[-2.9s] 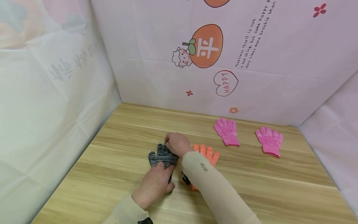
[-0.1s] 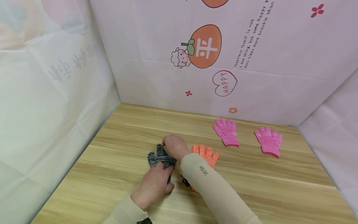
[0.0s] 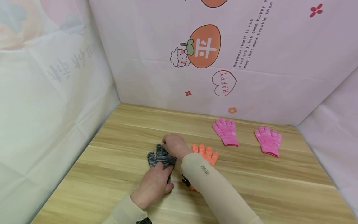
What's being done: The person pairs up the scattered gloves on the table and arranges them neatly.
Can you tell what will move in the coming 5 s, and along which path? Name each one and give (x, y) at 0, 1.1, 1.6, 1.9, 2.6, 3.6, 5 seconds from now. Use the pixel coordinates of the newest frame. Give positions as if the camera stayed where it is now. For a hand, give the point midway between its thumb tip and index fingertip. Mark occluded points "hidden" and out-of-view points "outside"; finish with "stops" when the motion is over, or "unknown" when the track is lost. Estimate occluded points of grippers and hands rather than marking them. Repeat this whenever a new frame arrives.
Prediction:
right hand: (167, 145) (199, 158) (207, 164) (211, 164) (228, 153) (240, 142) (241, 144)

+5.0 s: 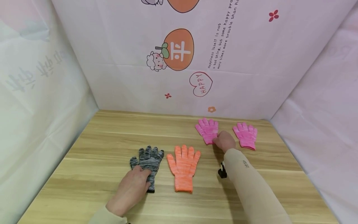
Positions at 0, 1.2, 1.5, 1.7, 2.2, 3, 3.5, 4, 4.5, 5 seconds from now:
pink knit glove: (208, 131) (211, 132) (213, 132) (214, 134) (216, 136) (217, 144) (218, 151) (217, 158) (218, 162) (219, 165)
right hand: (221, 142) (225, 137) (227, 137) (228, 137) (230, 139) (231, 147) (231, 154) (231, 161) (232, 168) (233, 173)

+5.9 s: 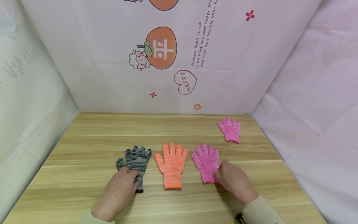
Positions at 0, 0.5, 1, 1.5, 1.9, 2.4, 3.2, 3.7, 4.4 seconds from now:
right hand: (222, 173) (211, 173) (211, 174) (215, 168) (226, 152) (236, 143) (244, 135) (242, 139) (241, 141)

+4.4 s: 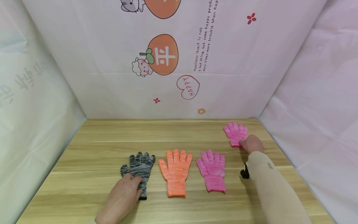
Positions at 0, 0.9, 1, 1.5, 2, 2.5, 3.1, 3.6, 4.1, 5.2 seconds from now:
pink knit glove: (237, 134) (238, 135) (238, 135) (238, 137) (239, 137) (239, 138) (237, 137) (236, 136) (234, 137) (228, 145)
right hand: (248, 145) (247, 146) (248, 146) (249, 145) (250, 140) (249, 140) (247, 136) (245, 136) (244, 137) (238, 148)

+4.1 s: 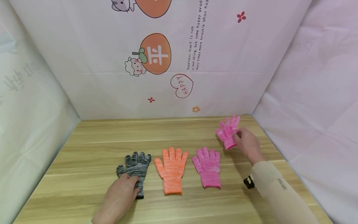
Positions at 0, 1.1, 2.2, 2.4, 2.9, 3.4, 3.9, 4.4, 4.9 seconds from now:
pink knit glove: (228, 133) (222, 141) (212, 153) (212, 154) (209, 157) (209, 162) (208, 165) stops
left hand: (142, 186) (142, 186) (184, 175) (197, 173) (208, 166) (207, 167) (206, 171) (205, 174) (208, 184)
right hand: (238, 134) (232, 144) (224, 156) (223, 157) (221, 161) (220, 166) (220, 171) stops

